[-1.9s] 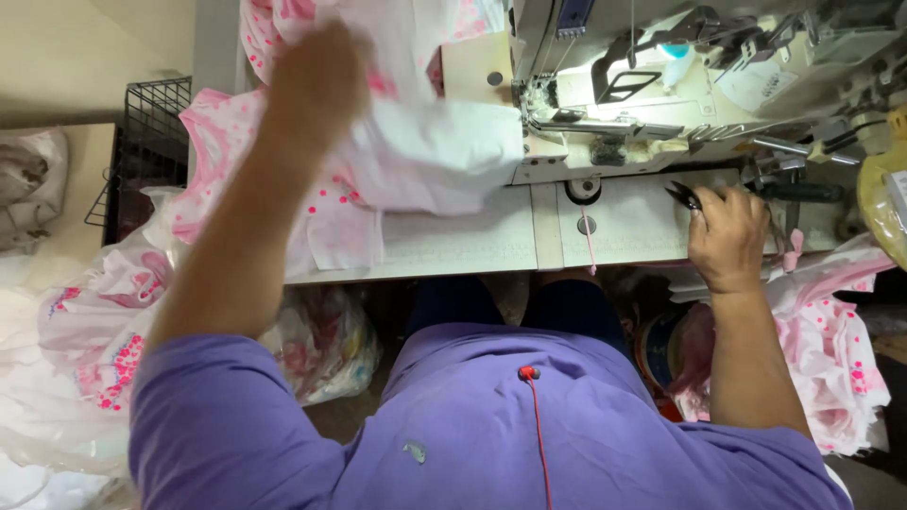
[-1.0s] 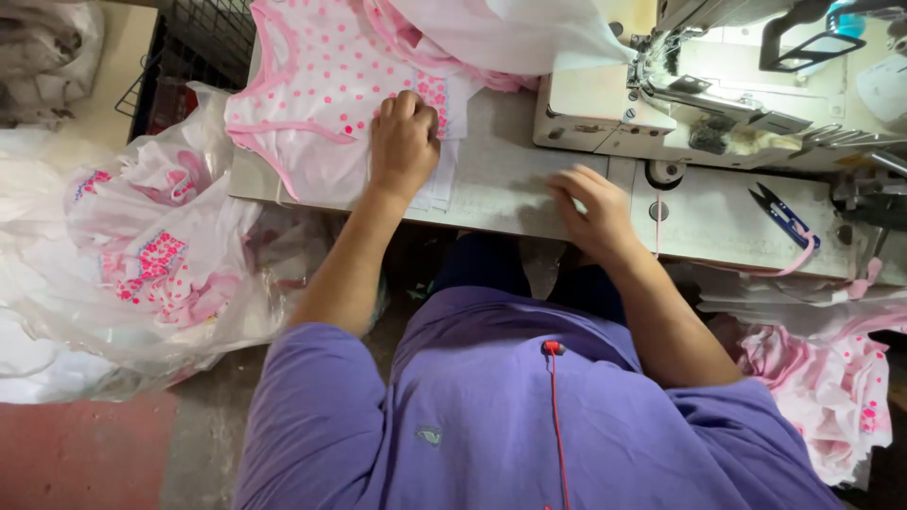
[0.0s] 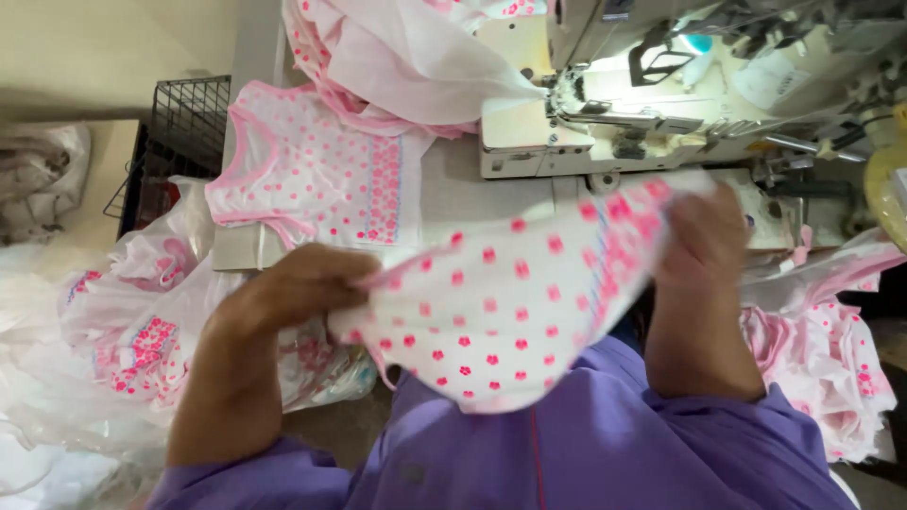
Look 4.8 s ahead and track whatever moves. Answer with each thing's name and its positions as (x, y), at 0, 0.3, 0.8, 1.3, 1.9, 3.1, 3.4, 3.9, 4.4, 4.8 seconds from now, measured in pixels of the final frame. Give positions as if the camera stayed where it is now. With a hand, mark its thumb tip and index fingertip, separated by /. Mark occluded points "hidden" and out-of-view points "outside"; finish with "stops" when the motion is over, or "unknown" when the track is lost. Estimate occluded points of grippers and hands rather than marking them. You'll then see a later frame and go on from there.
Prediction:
white and pink floral dress: (510, 297) (497, 205) (517, 199) (481, 176) (514, 159) (533, 142) (534, 156) (532, 156) (532, 128) (535, 134)
left hand: (370, 299)/(343, 296) (512, 143)/(521, 77) (531, 127)/(559, 112) (560, 159)/(562, 114) (489, 221)/(492, 199) (478, 224)/(489, 167) (486, 251)/(512, 231) (482, 248)/(501, 243) (503, 213)/(509, 148) (500, 241)/(525, 218)
right hand: (658, 218)/(663, 220) (543, 126)/(545, 110) (576, 151)/(569, 150) (555, 170)/(545, 180) (551, 161)/(551, 168) (555, 181)/(565, 171) (571, 199)/(590, 181) (580, 187)/(567, 189) (561, 167)/(559, 166) (579, 185)/(582, 176)

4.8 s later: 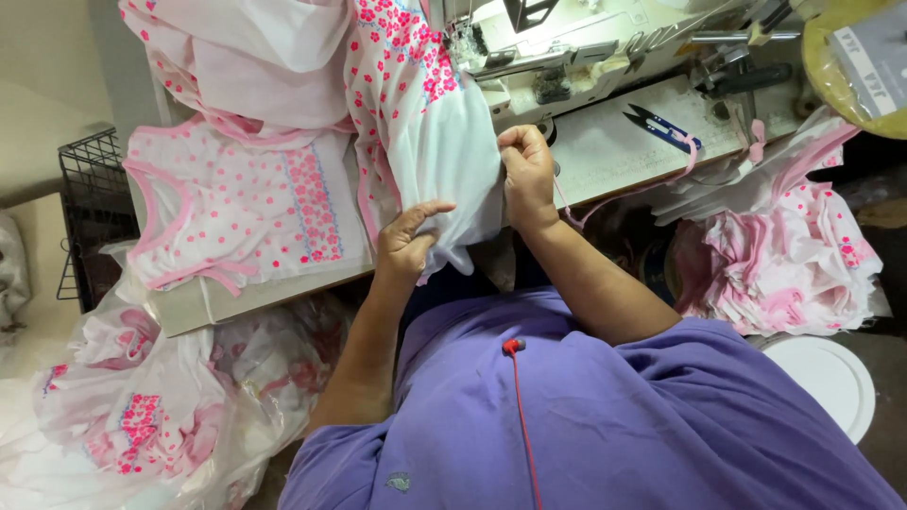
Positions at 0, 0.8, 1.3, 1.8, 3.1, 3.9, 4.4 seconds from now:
blue thread snips: (662, 129) (662, 129) (662, 129) (662, 129) (662, 129) (668, 117) (683, 116)
white and pink floral dress: (428, 120) (426, 117) (423, 116) (426, 114) (375, 55) (310, 47) (305, 10)
white and pink floral dress: (241, 205) (241, 205) (241, 205) (241, 205) (241, 205) (241, 205) (203, 236)
left hand: (436, 237)/(453, 206) (429, 213)/(446, 183) (429, 214)/(445, 185) (425, 210)/(439, 184) (465, 119)/(473, 84) (263, 67)/(268, 69) (335, 265)/(335, 254)
right hand: (506, 150)/(506, 140) (491, 138)/(488, 146) (487, 146)/(486, 155) (490, 144)/(488, 153) (488, 123)/(497, 150) (691, 127)/(677, 105) (574, 172)/(555, 158)

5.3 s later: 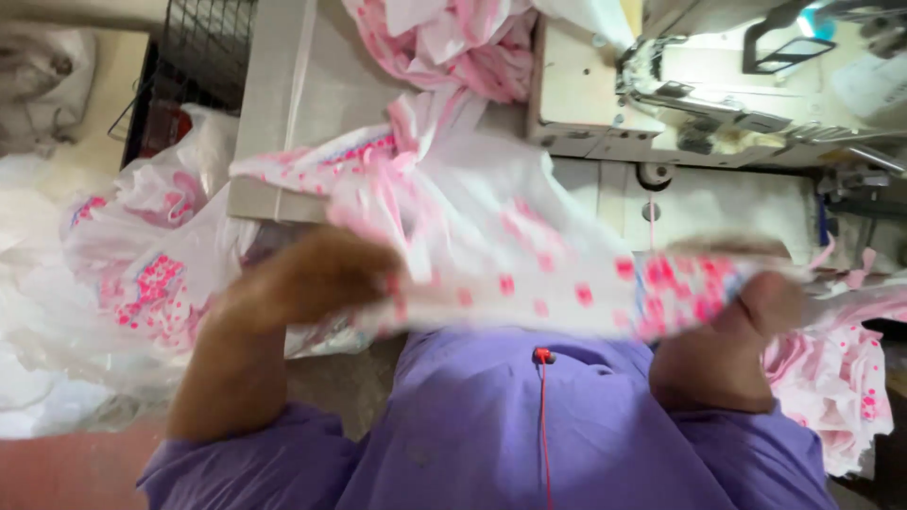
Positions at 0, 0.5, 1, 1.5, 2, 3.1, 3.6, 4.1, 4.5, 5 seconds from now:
white and pink floral dress: (510, 262) (567, 195) (578, 194) (536, 170) (578, 133) (561, 138) (568, 123) (572, 131) (564, 129) (559, 126)
left hand: (385, 271)/(387, 275) (609, 113)/(641, 58) (614, 96)/(646, 94) (640, 144)/(644, 83) (582, 172)/(586, 147) (524, 219)/(553, 193) (509, 199)/(553, 184) (512, 225)/(553, 217) (504, 216)/(543, 207) (504, 210)/(542, 200)
right hand: (700, 265)/(703, 265) (620, 114)/(635, 94) (634, 137)/(614, 146) (638, 143)/(610, 157) (622, 141)/(613, 157) (622, 146)/(609, 160) (623, 142)/(614, 158) (631, 173)/(652, 158) (614, 166)/(609, 174) (612, 167)/(607, 176)

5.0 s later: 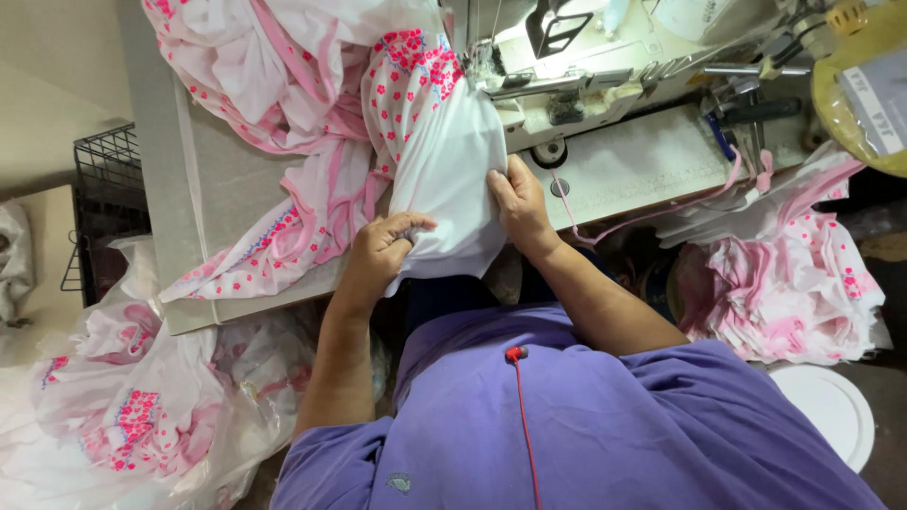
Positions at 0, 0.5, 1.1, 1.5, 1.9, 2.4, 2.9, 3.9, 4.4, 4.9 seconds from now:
white and pink floral dress: (432, 153) (429, 148) (421, 141) (387, 126) (366, 109) (369, 184) stops
left hand: (403, 251)/(434, 230) (405, 247)/(431, 218) (376, 169)/(389, 142) (492, 154)/(494, 121) (471, 128)/(481, 103) (347, 245)/(316, 210) (336, 251)/(309, 223) (334, 255)/(311, 228) (333, 258)/(310, 232) (281, 253)/(250, 226)
right hand: (498, 170)/(497, 180) (496, 168)/(494, 175) (495, 153)/(493, 164) (493, 140)/(488, 160) (491, 153)/(497, 178) (477, 189)/(479, 195) (467, 199)/(469, 200) (464, 210)/(462, 210) (460, 218)/(457, 216) (364, 267)/(359, 262)

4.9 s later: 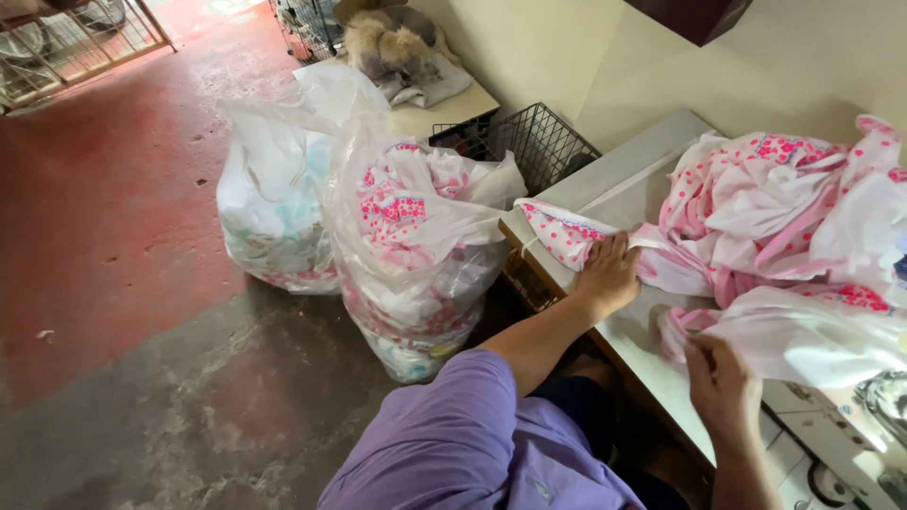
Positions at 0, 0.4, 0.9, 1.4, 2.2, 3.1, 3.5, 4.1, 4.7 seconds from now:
crumpled heap of floral dresses: (772, 205) (747, 195) (687, 215) (637, 235) (641, 234) (550, 225) (410, 178) (395, 183) (412, 197)
clear plastic bag of pink clothes: (414, 248) (414, 248) (414, 248) (414, 248) (410, 254) (403, 237) (414, 251) (405, 220) (414, 212)
left hand: (630, 274)/(639, 246) (632, 234)/(624, 210) (642, 214)/(621, 192) (524, 242)/(517, 212) (461, 360)/(467, 352) (484, 291)/(473, 293) (383, 243)/(375, 244) (339, 209)/(328, 195) (426, 240)/(414, 216)
right hand: (696, 348)/(692, 341) (811, 162)/(839, 145) (714, 195)/(719, 178) (687, 187)/(692, 200) (690, 190)/(687, 189) (599, 211)/(612, 199) (407, 194)/(425, 171) (384, 237)/(387, 211) (463, 255)/(462, 247)

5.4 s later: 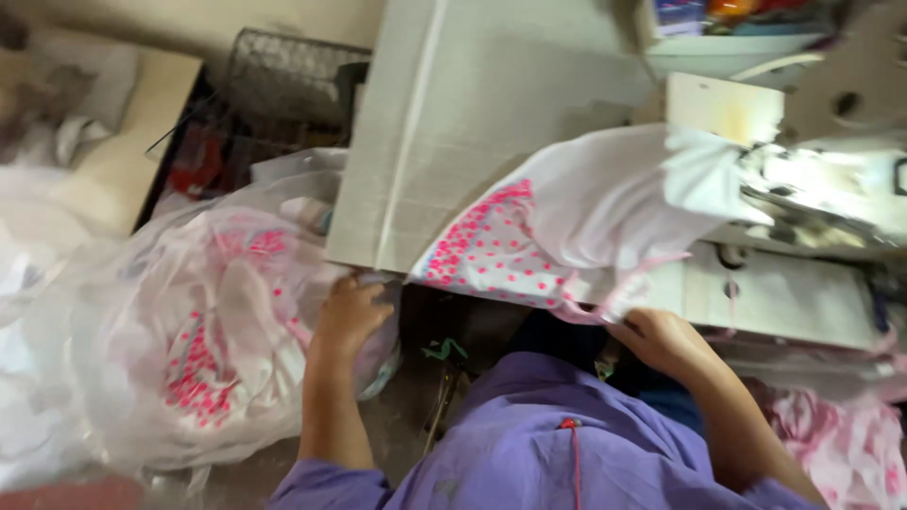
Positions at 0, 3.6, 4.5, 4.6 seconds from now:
white and pink floral dress: (574, 227) (623, 197) (653, 232) (653, 232)
stack of pink and white garments: (836, 446) (886, 483) (778, 411) (753, 398)
left hand: (393, 306)/(387, 296) (608, 267)/(638, 238) (681, 443)/(693, 348) (578, 309)/(587, 251)
right hand: (607, 330)/(629, 336) outside (772, 362)/(760, 341) (758, 301)/(717, 276)

